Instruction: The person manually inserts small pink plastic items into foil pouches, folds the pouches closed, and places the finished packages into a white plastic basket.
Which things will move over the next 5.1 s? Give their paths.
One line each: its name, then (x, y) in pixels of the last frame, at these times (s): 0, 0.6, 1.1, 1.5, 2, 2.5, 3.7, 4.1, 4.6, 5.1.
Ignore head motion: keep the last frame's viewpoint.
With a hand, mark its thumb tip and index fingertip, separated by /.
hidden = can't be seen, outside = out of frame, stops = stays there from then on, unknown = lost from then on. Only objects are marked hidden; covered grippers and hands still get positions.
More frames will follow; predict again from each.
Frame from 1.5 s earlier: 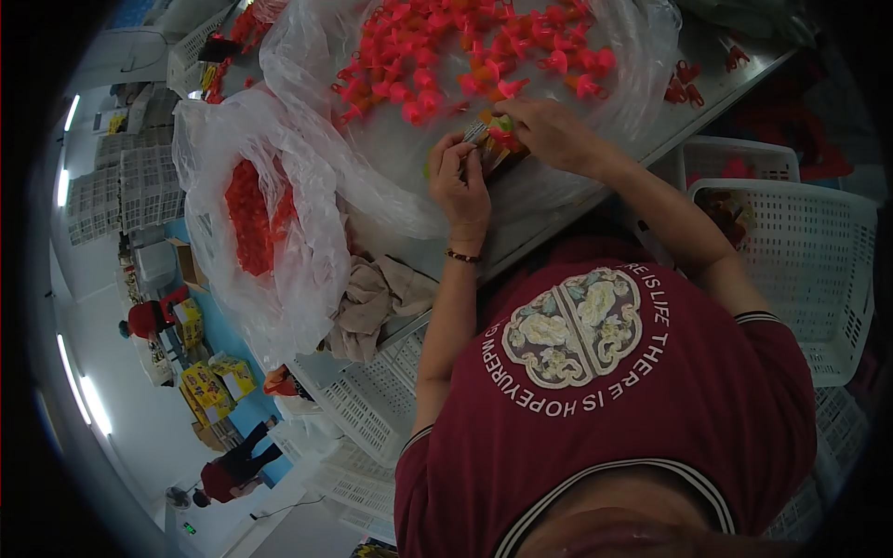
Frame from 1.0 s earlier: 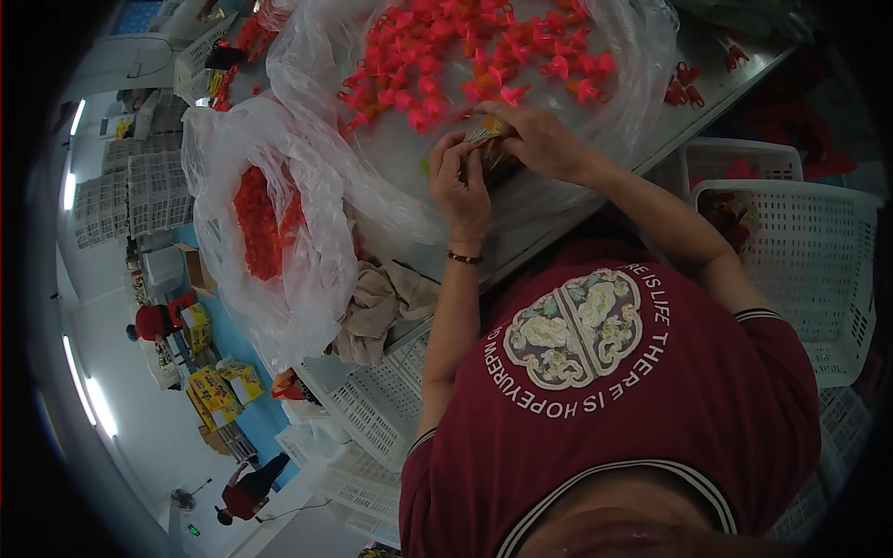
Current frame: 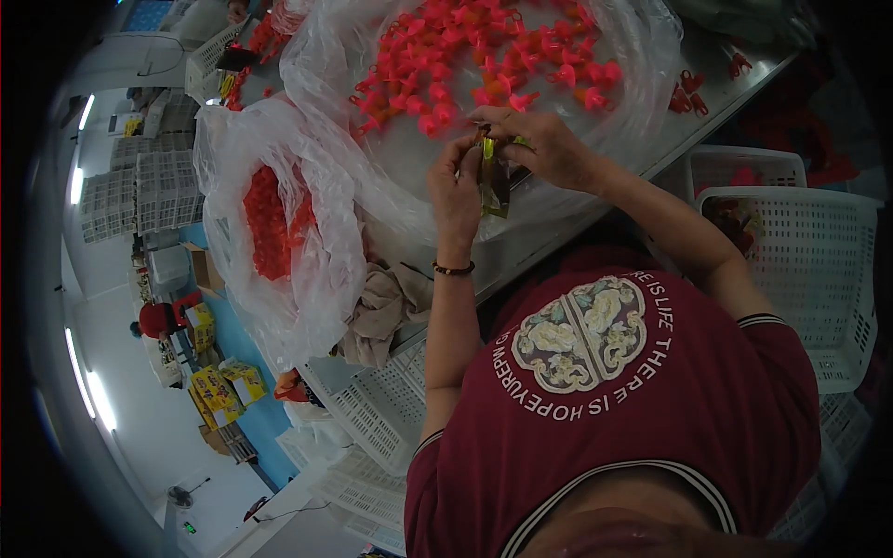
yellow-green foil pouch: (493, 174) (493, 157) (545, 72) (709, 138) (778, 237) hidden hidden hidden hidden hidden
yellow-green foil pouch: hidden hidden (496, 165) (496, 165) (496, 165) (496, 165) (511, 148) (504, 150) stops
small pink plastic toy: hidden hidden hidden hidden hidden hidden hidden (527, 148) (527, 151) (513, 136)
left hand: (470, 146)/(479, 143) (468, 153)/(474, 150) outside (410, 546)/(561, 498) (431, 444)/(513, 393) (495, 163)/(487, 147) (492, 150)/(489, 147) (497, 152)/(493, 149) (492, 151)/(487, 149) (486, 149)/(483, 147)
right hand: (503, 151)/(485, 129) (502, 137)/(485, 111) (537, 138)/(538, 128) (722, 132)/(717, 125) (783, 246)/(785, 248) (702, 171)/(703, 169) (534, 127)/(529, 115) (527, 133)/(522, 119) (528, 138)/(525, 128) (528, 130)/(520, 122)

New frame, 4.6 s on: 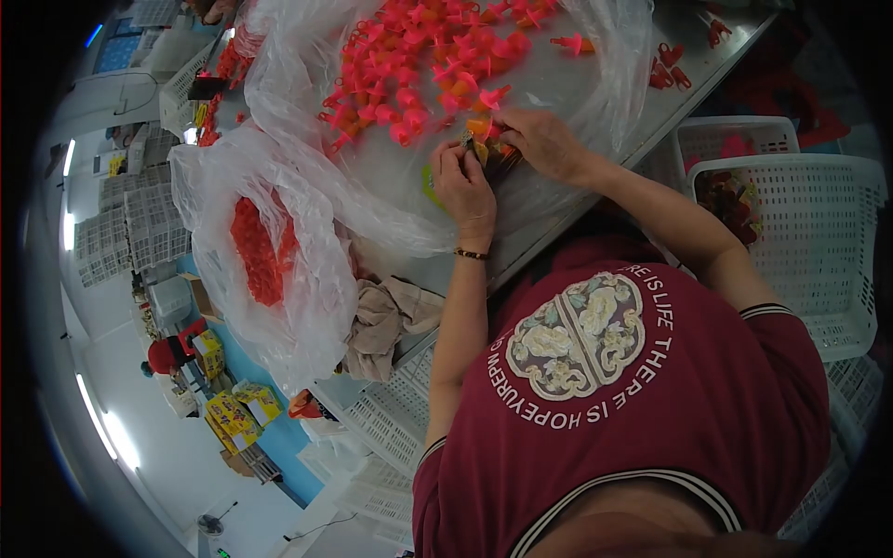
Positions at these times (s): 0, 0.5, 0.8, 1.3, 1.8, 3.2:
small pink plastic toy: (504, 148) (487, 135) (480, 134) hidden hidden hidden
left hand: (468, 152)/(462, 152) (461, 152)/(457, 151) (463, 153)/(458, 150) (465, 151)/(461, 148) (468, 154)/(464, 148) (448, 156)/(456, 153)
right hand: (504, 135)/(499, 124) (502, 127)/(493, 119) (492, 124)/(480, 111) (489, 139)/(460, 108) (490, 138)/(458, 95) (491, 143)/(492, 131)

